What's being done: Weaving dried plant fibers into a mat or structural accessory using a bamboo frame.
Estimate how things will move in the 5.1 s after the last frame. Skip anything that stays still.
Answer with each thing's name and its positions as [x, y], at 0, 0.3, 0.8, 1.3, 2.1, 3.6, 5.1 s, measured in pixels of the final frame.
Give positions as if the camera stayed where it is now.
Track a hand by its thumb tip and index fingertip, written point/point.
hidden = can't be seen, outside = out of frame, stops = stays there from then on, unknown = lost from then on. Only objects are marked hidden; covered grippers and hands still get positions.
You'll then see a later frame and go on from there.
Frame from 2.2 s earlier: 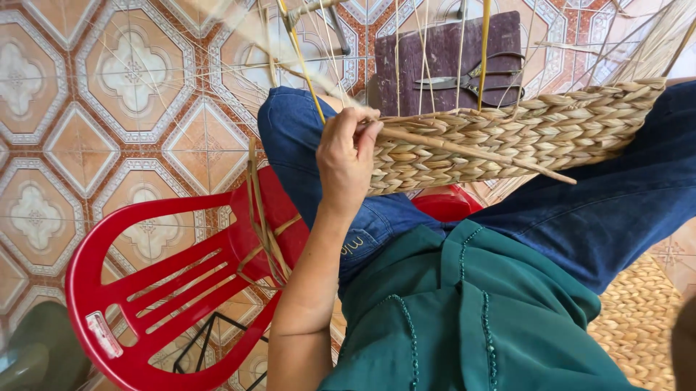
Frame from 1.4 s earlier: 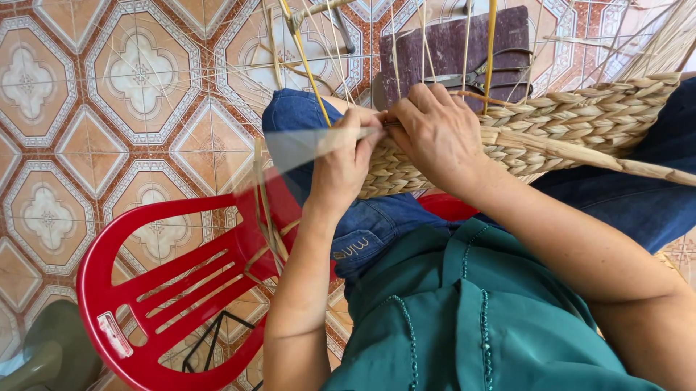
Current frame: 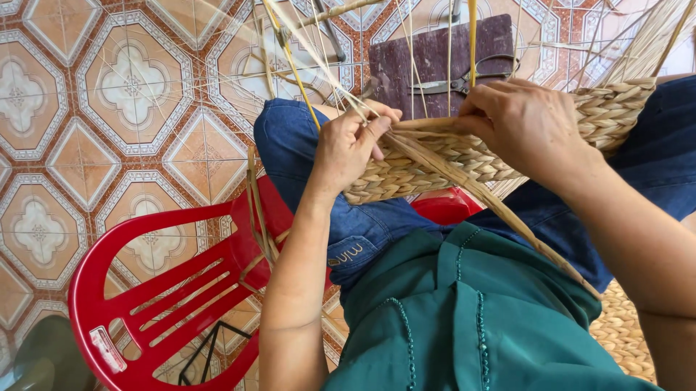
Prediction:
short dried fiber strand: [435, 125] [445, 120] [422, 129] [424, 145] [476, 171] hidden [432, 95]
long thick dried fiber strand: [495, 204] [488, 196] [592, 115] [543, 97] [622, 150] [589, 124] hidden
left hand: [391, 124]/[393, 114] [368, 136]/[354, 131] [412, 139]/[414, 123] [392, 132]/[390, 124] [412, 122]/[418, 106] [414, 126]/[426, 120] [420, 111]/[419, 107]
right hand: [455, 123]/[474, 112] [453, 148]/[473, 133] [443, 130]/[454, 117] [422, 103]/[424, 81] [453, 127]/[465, 93] [431, 142]/[425, 130] [453, 119]/[453, 117]

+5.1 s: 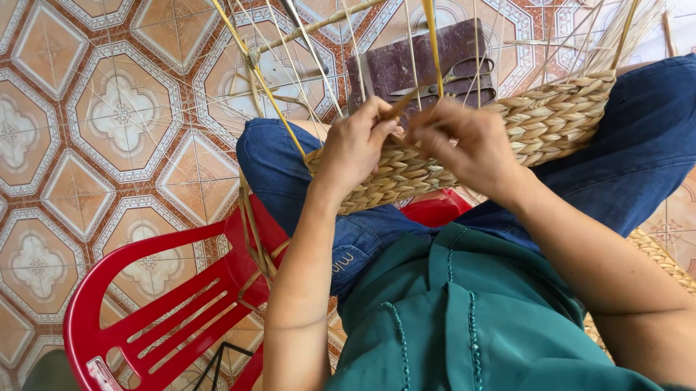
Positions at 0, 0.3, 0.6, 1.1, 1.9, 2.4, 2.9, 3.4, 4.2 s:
short dried fiber strand: [402, 104] [431, 122] [438, 120] [449, 118] [455, 147] [459, 166] [462, 175] [464, 167] hidden
long thick dried fiber strand: hidden [493, 194] [423, 137] [422, 147] [471, 85] [465, 53] [549, 39] [615, 100] [576, 155]
left hand: [394, 120]/[393, 117] [402, 126]/[409, 113] [408, 121]/[415, 110] [391, 133]/[380, 113] [422, 125]/[414, 121] [415, 118]/[412, 116] [431, 120]/[441, 107] [405, 133]/[393, 116] [432, 117]/[422, 117]
right hand: [424, 126]/[424, 124] [426, 143]/[437, 105] [415, 142]/[431, 121] [436, 165]/[456, 137] [430, 142]/[429, 127] [460, 104]/[445, 108] [461, 116]/[453, 102] [484, 149]/[483, 120] [427, 97]/[428, 65]

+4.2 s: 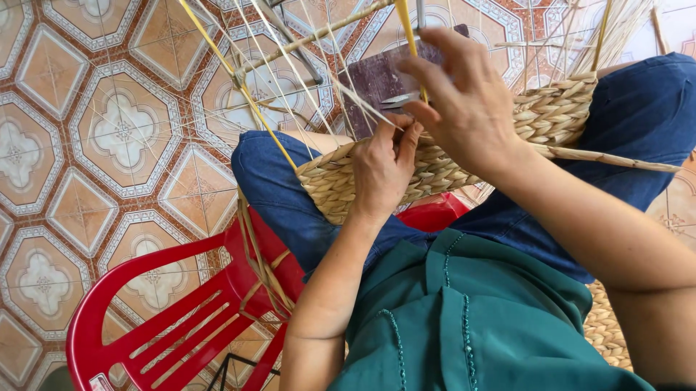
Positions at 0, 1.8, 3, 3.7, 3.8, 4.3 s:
long thick dried fiber strand: [565, 154] [500, 152] [500, 152] [463, 146] [456, 145] [565, 188]
long pale dried fiber strand: hidden [243, 239] [586, 129] [595, 85] [584, 87] [576, 84]
left hand: [419, 123]/[409, 123] [247, 240]/[237, 247] [396, 189]/[400, 166] [420, 111]/[422, 113] [421, 110]/[423, 111] [409, 109]/[418, 108]
right hand: [412, 104]/[411, 73] [553, 113]/[535, 113] [556, 153]/[551, 148] [473, 122]/[473, 107] [459, 121]/[460, 109] [434, 105]/[444, 99]

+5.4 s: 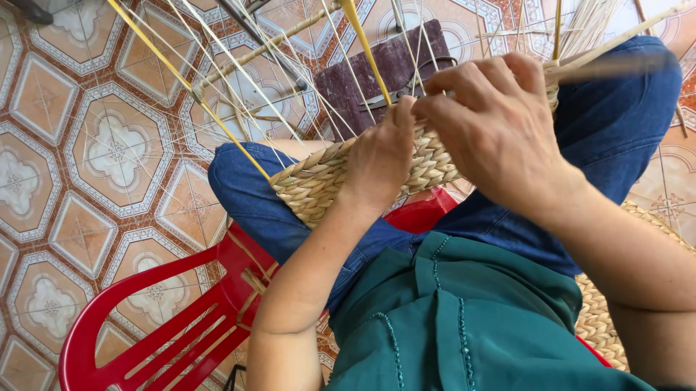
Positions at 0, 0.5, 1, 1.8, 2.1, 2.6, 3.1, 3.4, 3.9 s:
long thick dried fiber strand: [565, 74] [426, 62] [566, 91] [568, 55] [573, 90] [513, 146] [456, 135] [463, 133] [519, 142]
long pale dried fiber strand: [576, 63] [564, 82] [585, 64] [587, 63] [505, 53] [490, 43] [530, 47] [573, 63] [564, 71]
left hand: [410, 120]/[409, 112] [406, 124]/[396, 111] [406, 114]/[421, 103] [446, 135]/[444, 113] [425, 115]/[415, 114] [432, 110]/[427, 100] [436, 106]/[440, 101] [417, 126]/[409, 112] [421, 106]/[415, 93]
right hand: [428, 117]/[419, 106] [432, 120]/[434, 114] [437, 126]/[436, 97] [452, 122]/[452, 101] [451, 132]/[438, 124] [490, 95]/[481, 100] [450, 112]/[465, 100] [467, 116]/[507, 98] [487, 144]/[491, 111]

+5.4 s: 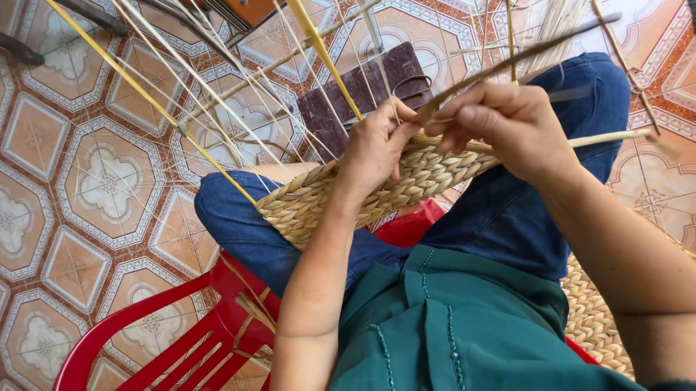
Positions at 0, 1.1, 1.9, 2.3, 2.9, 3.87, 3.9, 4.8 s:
long thick dried fiber strand: [500, 67] [527, 96] [547, 89] [567, 111] [496, 130] stops
long pale dried fiber strand: [565, 142] [525, 185] [559, 104] [557, 101] [526, 90] [592, 71] [593, 71] [559, 75]
left hand: [417, 123]/[417, 122] [416, 108]/[411, 103] [438, 133]/[439, 121] [423, 119]/[421, 110] [450, 117]/[449, 100] [228, 169]/[244, 152] [228, 168]/[244, 151] [225, 163]/[241, 146]
right hand: [472, 102]/[457, 109] [444, 171]/[450, 158] [443, 127]/[442, 111] [444, 93]/[442, 80] [475, 107]/[480, 77] [488, 101]/[510, 94] [488, 102]/[510, 95] [518, 88]/[517, 75]

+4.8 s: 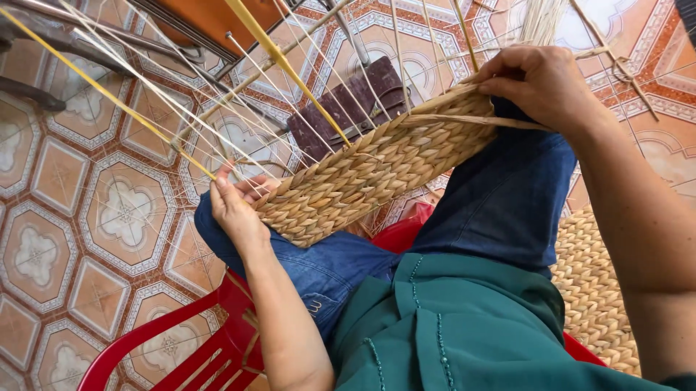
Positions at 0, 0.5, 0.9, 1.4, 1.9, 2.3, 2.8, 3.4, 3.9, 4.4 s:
woven fiber panel on bamboo frame: [375, 168] [365, 170] [366, 173] [362, 172] [362, 173] [359, 173] [363, 174] stops
long thick dried fiber strand: [478, 119] [443, 117] [441, 91] [417, 49] [452, 90] [459, 84] [444, 101] [483, 112] [489, 104] [472, 62]
long pale dried fiber strand: [522, 68] [508, 60] [508, 60] [521, 120] [489, 128] [458, 118] [452, 24] [556, 28] [507, 66] [486, 80]
left hand: [215, 179]/[230, 162] [410, 128]/[389, 98] [421, 111]/[417, 111] [397, 101]/[399, 103] [414, 96]/[418, 91] [418, 98]/[399, 79] [430, 94]/[421, 91] [430, 89]/[434, 89] [417, 90]/[407, 79] [456, 84]/[452, 80]
right hand: [486, 84]/[483, 72] [461, 133]/[472, 108] [449, 82]/[448, 73] [438, 88]/[438, 87] [467, 87]/[482, 67] [461, 106]/[478, 92] [445, 90]/[446, 82] [466, 66]/[462, 54] [497, 74]/[515, 59] [499, 59]/[490, 46]

